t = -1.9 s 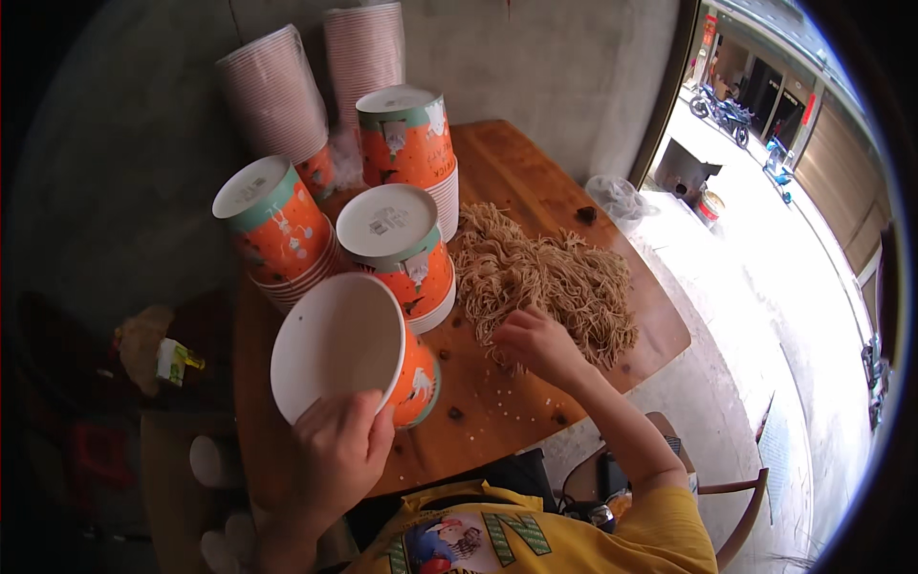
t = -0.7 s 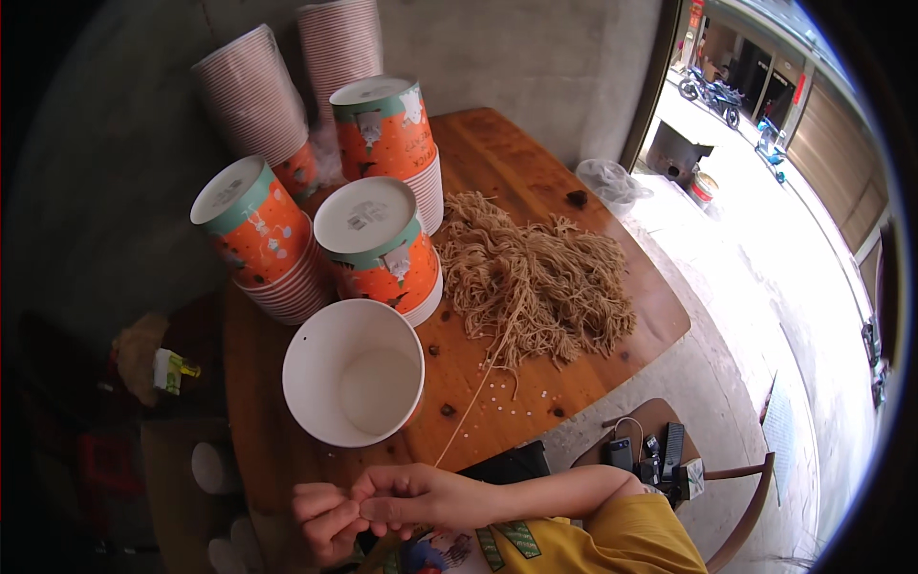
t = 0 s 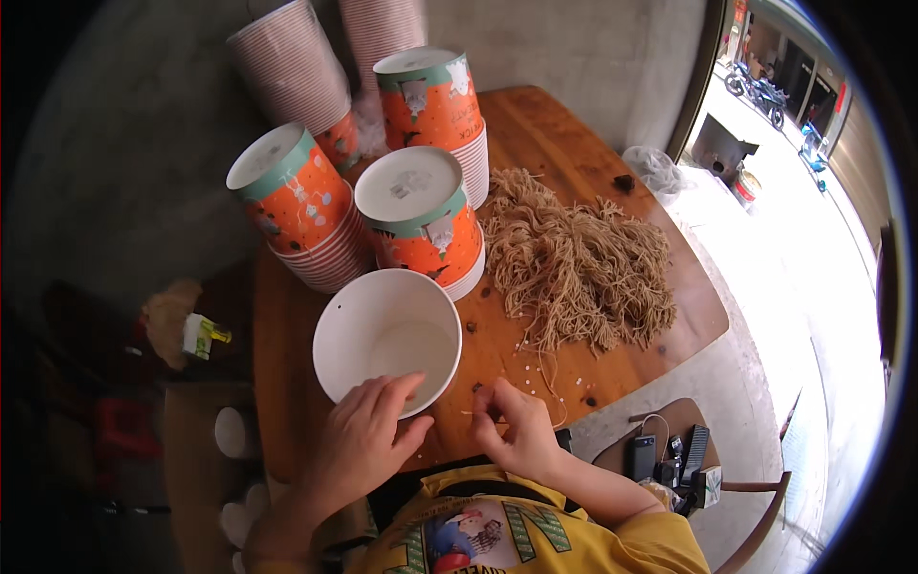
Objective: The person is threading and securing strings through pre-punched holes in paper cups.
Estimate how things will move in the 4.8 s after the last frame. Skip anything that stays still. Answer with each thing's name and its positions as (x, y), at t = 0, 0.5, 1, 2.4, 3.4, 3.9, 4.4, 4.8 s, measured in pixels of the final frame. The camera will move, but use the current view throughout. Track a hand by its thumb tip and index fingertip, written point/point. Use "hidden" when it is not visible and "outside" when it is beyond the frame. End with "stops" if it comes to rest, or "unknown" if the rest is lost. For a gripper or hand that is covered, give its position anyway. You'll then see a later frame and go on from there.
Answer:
tan twine string: hidden hidden hidden hidden (548, 377) (559, 376) (575, 377) (465, 350)
left hand: (421, 428)/(414, 386) (426, 417)/(428, 372) (425, 418)/(426, 375) (415, 410)/(420, 375) (397, 401)/(402, 361) (416, 383)/(427, 372) (419, 349)/(418, 350) (466, 340)/(472, 331)
right hand: (471, 422)/(479, 414) (617, 265)/(618, 251) (622, 275)/(620, 261) (512, 356)/(516, 352) (421, 387)/(437, 381) (434, 389)/(448, 379) (470, 395)/(479, 384) (477, 372)/(468, 379)

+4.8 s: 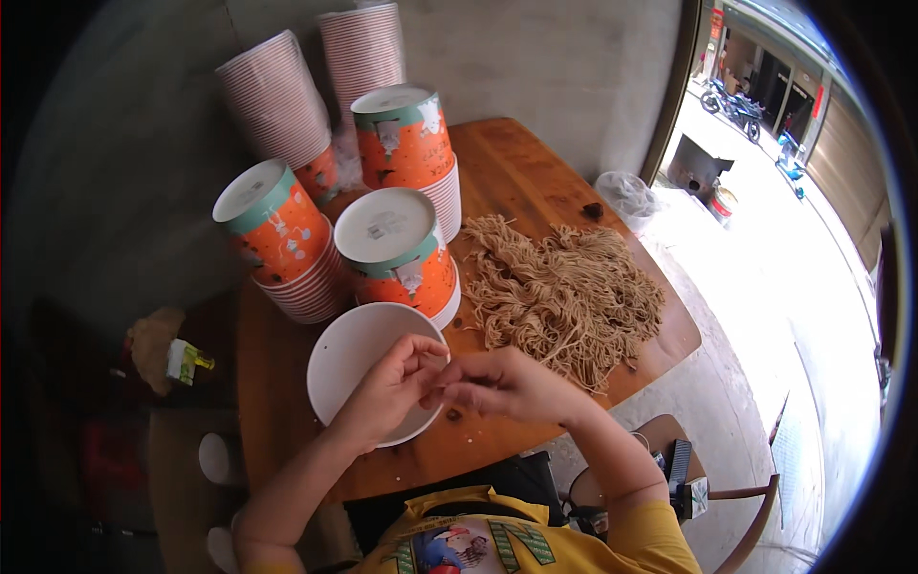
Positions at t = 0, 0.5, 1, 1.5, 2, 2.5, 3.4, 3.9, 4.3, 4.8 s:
tan twine string: (439, 376) (448, 354) (464, 358) (468, 369) (447, 385) (445, 389) (431, 398) (431, 400) (442, 394) (450, 390)
left hand: (440, 367)/(445, 358) (444, 377)/(454, 382) (447, 373)/(453, 379) (446, 389)/(449, 377) (440, 390)/(433, 373) (442, 401)/(447, 377) (423, 399)/(423, 389) (425, 400)/(414, 390) (435, 393)/(423, 378) (444, 393)/(429, 377)
right hand: (450, 396)/(442, 402) (453, 346)/(432, 343) (459, 377)/(477, 378) (489, 362)/(480, 364) (455, 394)/(465, 383) (451, 402)/(459, 391) (438, 402)/(449, 396) (440, 403)/(448, 394) (448, 398)/(455, 388) (455, 397)/(455, 383)

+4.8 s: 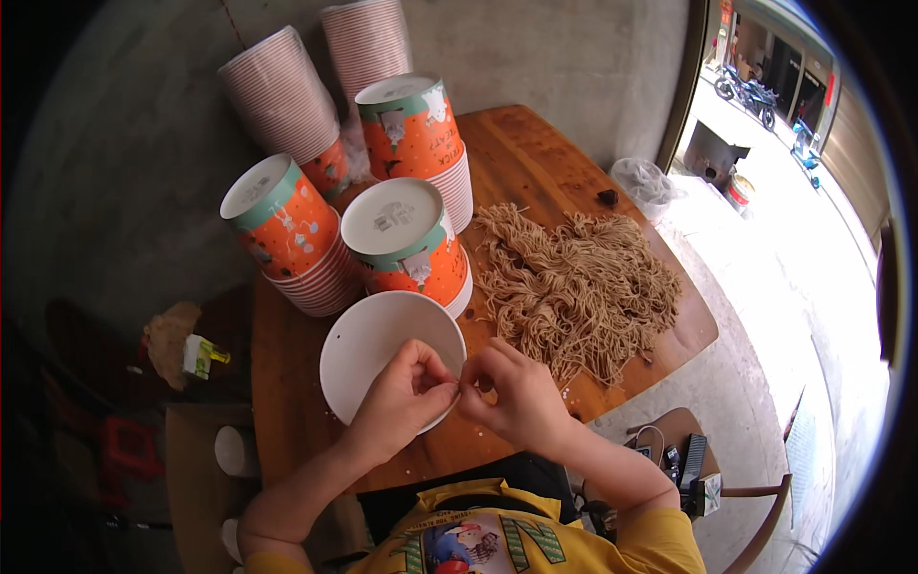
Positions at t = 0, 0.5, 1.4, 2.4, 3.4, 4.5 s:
orange printed paper cup: (392, 360) (392, 360) (392, 360) (391, 360) (384, 359) (359, 374)
tan twine string: (459, 383) (457, 383) (459, 381) (476, 393) (396, 378) (392, 333)
left hand: (453, 386)/(439, 370) (451, 384)/(437, 368) (445, 380)/(442, 369) (447, 404)/(426, 387) (390, 414)/(386, 402) (304, 366)/(306, 364)
right hand: (464, 390)/(465, 376) (470, 388)/(470, 376) (473, 388)/(475, 383) (492, 392)/(495, 381) (401, 365)/(411, 356) (541, 297)/(525, 295)

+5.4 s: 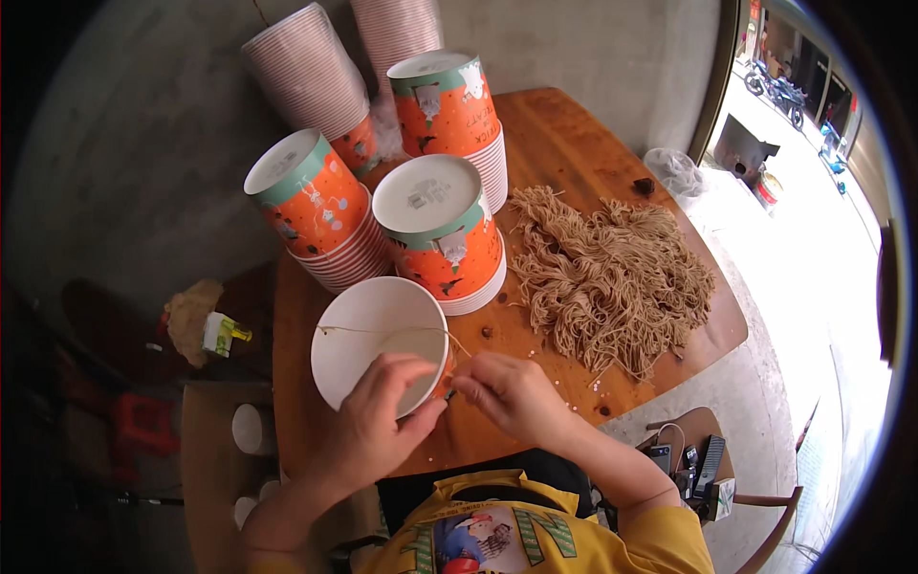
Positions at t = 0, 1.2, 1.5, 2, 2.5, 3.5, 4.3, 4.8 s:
orange printed paper cup: (383, 347) (399, 332) (400, 334) (404, 334) (413, 341) (421, 349) stops
tan twine string: (416, 329) (407, 321) (408, 319) (418, 324) (446, 330) (473, 326) (498, 339) (493, 339)
left hand: (429, 401)/(429, 364) (421, 384)/(426, 359) (425, 381)/(428, 355) (432, 385)/(438, 358) (458, 370)/(453, 371) (479, 351)/(490, 350) (503, 351)/(511, 360) (496, 346)/(507, 347)
right hand: (462, 380)/(465, 381) (450, 381)/(465, 381) (442, 380)/(456, 380) (446, 383)/(459, 380) (488, 386)/(497, 378) (497, 350)/(479, 330) (520, 342)/(520, 321) (497, 375)/(506, 367)

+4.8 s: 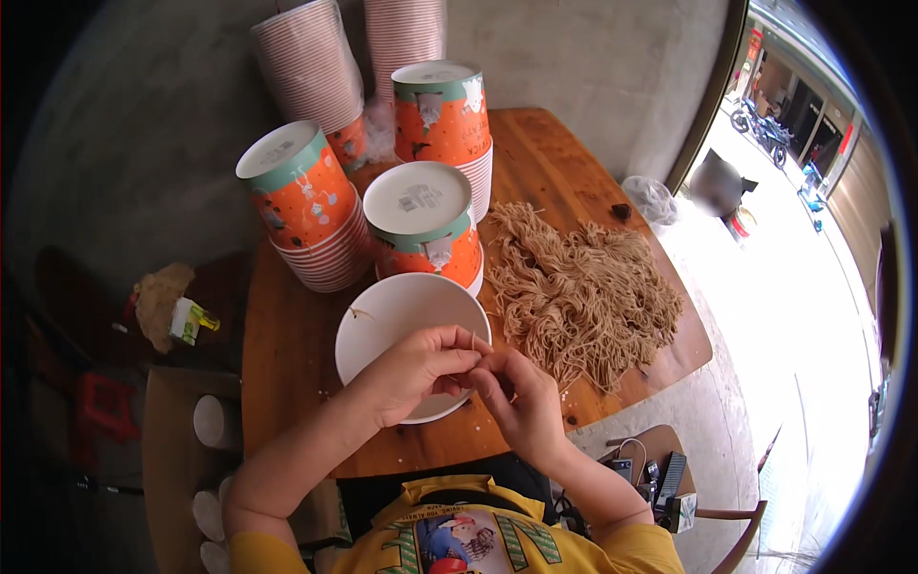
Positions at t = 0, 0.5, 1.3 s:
tan twine string: (473, 343) (451, 338) (477, 361)
left hand: (476, 350)/(486, 352) (478, 360)/(464, 334) (472, 378)/(462, 346)
right hand: (476, 378)/(484, 371) (500, 363)/(469, 341) (495, 372)/(496, 360)

